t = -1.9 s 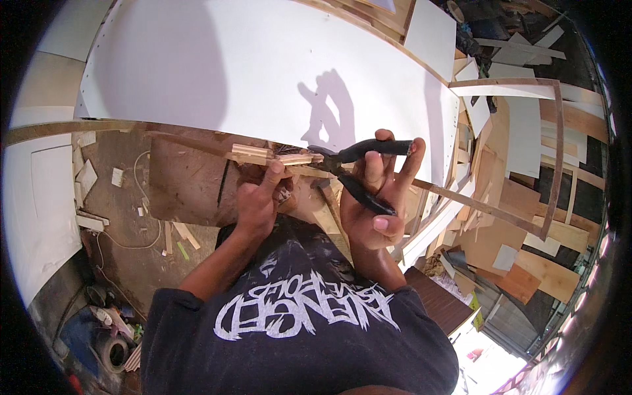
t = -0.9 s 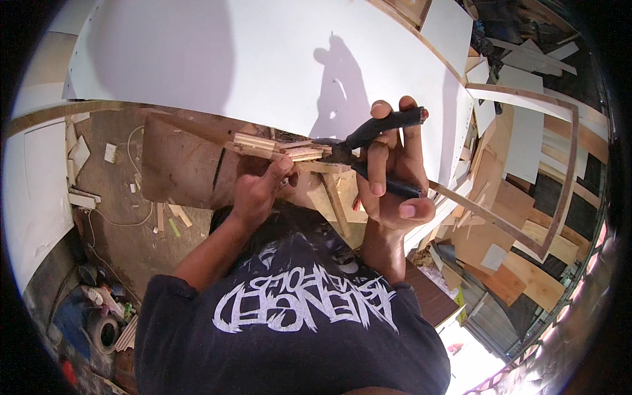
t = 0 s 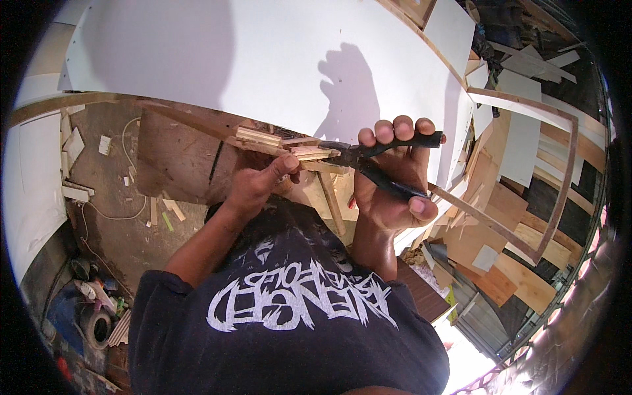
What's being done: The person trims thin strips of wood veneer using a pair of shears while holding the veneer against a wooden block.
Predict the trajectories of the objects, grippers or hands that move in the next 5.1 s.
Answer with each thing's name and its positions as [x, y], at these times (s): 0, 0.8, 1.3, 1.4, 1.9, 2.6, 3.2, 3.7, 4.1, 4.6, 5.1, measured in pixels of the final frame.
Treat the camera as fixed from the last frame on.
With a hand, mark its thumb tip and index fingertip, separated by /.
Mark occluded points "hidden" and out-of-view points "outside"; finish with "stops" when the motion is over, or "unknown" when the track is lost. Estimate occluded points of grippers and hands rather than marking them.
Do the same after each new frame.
left hand: [295, 157]/[294, 175] [293, 157]/[297, 161] [288, 163]/[290, 142] [286, 163]/[287, 142] [287, 177]/[291, 149] [297, 161]/[301, 158] [296, 158]/[292, 170] [293, 153]/[289, 169] [292, 153]/[285, 171] [285, 148]/[293, 156] [294, 153]/[295, 155]
right hand: [422, 218]/[432, 125] [424, 200]/[456, 132] [413, 203]/[435, 110] [415, 205]/[425, 103] [418, 198]/[417, 95] [425, 199]/[429, 114] [426, 192]/[431, 119] [426, 194]/[433, 125] [427, 195]/[433, 129] [424, 196]/[430, 130] [426, 196]/[431, 141]

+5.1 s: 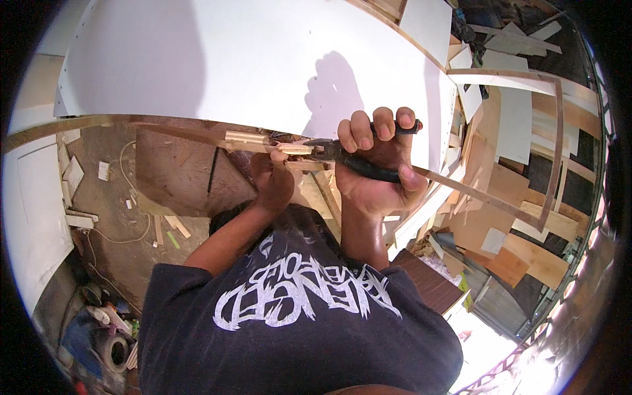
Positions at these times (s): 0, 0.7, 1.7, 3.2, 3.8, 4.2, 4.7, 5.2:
black-handled cutting pliers: [348, 153] [345, 163] [363, 153] [307, 190] [291, 182] [297, 202] [280, 192] [279, 183]
plywood batten with veneer strip: [245, 139] [245, 139] [245, 139] [245, 139] [224, 160] [237, 168] [233, 175] [231, 181]
plywood batten with veneer strip: [295, 149] [289, 146] [287, 130] [302, 149] stops
left hand: [285, 154]/[287, 157] [285, 149]/[277, 145] [279, 146]/[274, 129] [217, 163]/[199, 145] [213, 155]/[193, 140] [233, 169]/[221, 152] [248, 194]/[227, 168] [251, 195]/[226, 174]
right hand: [412, 175]/[410, 122] [390, 197]/[420, 129] [408, 180]/[433, 123] [320, 190]/[319, 185] [288, 194]/[292, 192] [299, 213]/[293, 208] [283, 211]/[297, 199] [290, 199]/[300, 182]

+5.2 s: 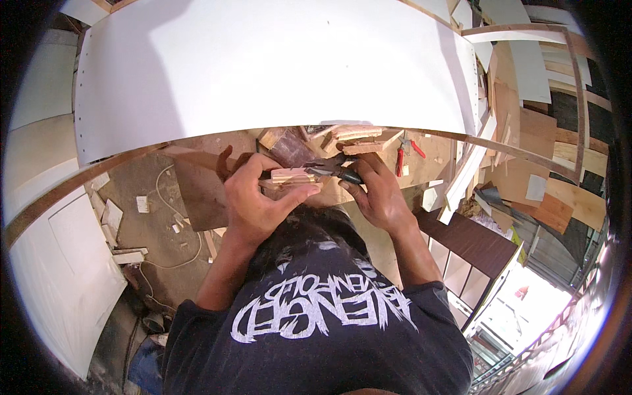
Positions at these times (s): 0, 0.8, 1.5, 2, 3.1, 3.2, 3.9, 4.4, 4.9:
black-handled cutting pliers: [334, 170] [326, 169] [322, 173] [323, 177] [313, 166] [309, 165] [302, 160] [312, 147] [300, 148]
left hand: [313, 186]/[282, 172] [318, 174]/[283, 172] [322, 186]/[282, 174] [322, 192]/[282, 177] [319, 183]/[279, 174] stops
right hand: [347, 183]/[353, 164] [348, 184]/[339, 159] [330, 181]/[324, 157] [329, 189]/[325, 168] [316, 169]/[303, 150] [315, 164]/[302, 149] [304, 161]/[293, 146] [309, 157]/[300, 142] [299, 160]/[291, 138]

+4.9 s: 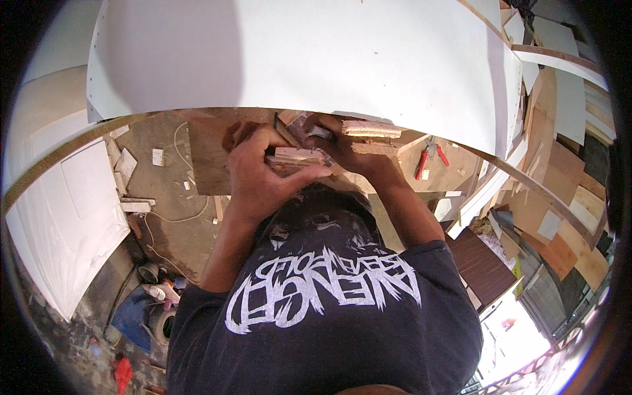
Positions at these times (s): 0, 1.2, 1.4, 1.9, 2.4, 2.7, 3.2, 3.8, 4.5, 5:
black-handled cutting pliers: [318, 131] [298, 133] [293, 133] [288, 132] [287, 133] [287, 134] [285, 132] [279, 133] [280, 137] [347, 168]
plywood batten with veneer strip: [297, 157] [295, 160] [292, 161] [291, 161] [290, 162] [290, 163] [289, 162] [286, 163] [286, 157] [301, 149]
left hand: [328, 171]/[284, 152] [307, 169]/[282, 153] [303, 171]/[279, 154] [304, 177]/[278, 152] [303, 177]/[277, 153] [303, 178]/[276, 155] [299, 178]/[275, 154] [293, 179]/[272, 153] [297, 173]/[275, 151] [307, 171]/[291, 140]
right hand: [314, 143]/[311, 119] [280, 132]/[287, 110] [277, 127]/[284, 109] [275, 126]/[278, 107] [294, 104]/[284, 96] [281, 118]/[281, 101] [289, 106]/[286, 92] [287, 108]/[284, 94] [271, 135]/[270, 119] [337, 169]/[332, 158]

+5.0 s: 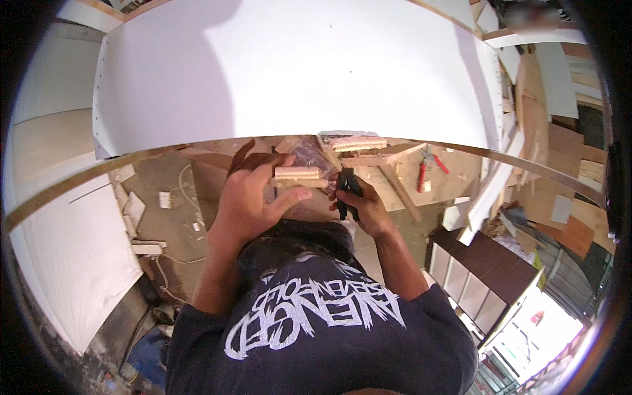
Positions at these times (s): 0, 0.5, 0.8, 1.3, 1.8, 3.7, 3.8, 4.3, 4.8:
black-handled cutting pliers: [348, 191] [377, 197] [326, 177] [290, 164] [299, 164] [326, 166] [326, 165] [324, 169] [323, 174]
left hand: [306, 195]/[288, 167] [300, 179]/[283, 170] [301, 182]/[287, 175] [302, 188]/[291, 171] [299, 191]/[291, 172] [292, 188]/[284, 174] stops
right hand: [337, 192]/[332, 182] [373, 210]/[374, 187] [373, 183]/[364, 157] [345, 163]/[359, 164] [360, 173]/[367, 167] [366, 188]/[350, 165] [365, 188]/[349, 163] [355, 188]/[342, 152] [355, 184]/[341, 156]

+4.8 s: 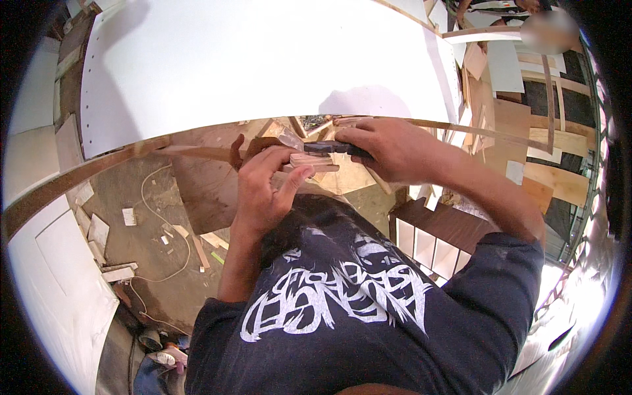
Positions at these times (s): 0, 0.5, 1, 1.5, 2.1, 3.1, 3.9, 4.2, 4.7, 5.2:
black-handled cutting pliers: [336, 148] [335, 142] [332, 143] [332, 144] [351, 152] [339, 176] [339, 156] stops
red-handled shears: hidden hidden hidden hidden [397, 143] [397, 143] [397, 143] [394, 140] [390, 149] [429, 178]
plywood batten with veneer strip: [311, 161] [310, 157] [311, 154] [309, 157] [307, 157] [302, 138] [310, 135] stops
plywood batten with veneer strip: [357, 118] [357, 118] [357, 118] [357, 118] [357, 118] [357, 118] [351, 128] [362, 136] [351, 137] [354, 133]
left hand: [306, 168]/[297, 157] [305, 164]/[294, 153] [306, 160]/[295, 150] [304, 163]/[292, 152] [310, 173]/[294, 155] [294, 147]/[272, 132] [314, 112]/[303, 101] [320, 125]/[316, 115] [308, 147]/[315, 127] [322, 146]/[326, 129]
right hand: [359, 156]/[343, 134] [362, 159]/[344, 140] [355, 155]/[343, 134] [353, 153]/[340, 130] [364, 168]/[353, 143] [338, 181]/[338, 171] [362, 160]/[365, 148] [374, 152]/[385, 138] [384, 162]/[393, 146] [435, 193]/[394, 175]

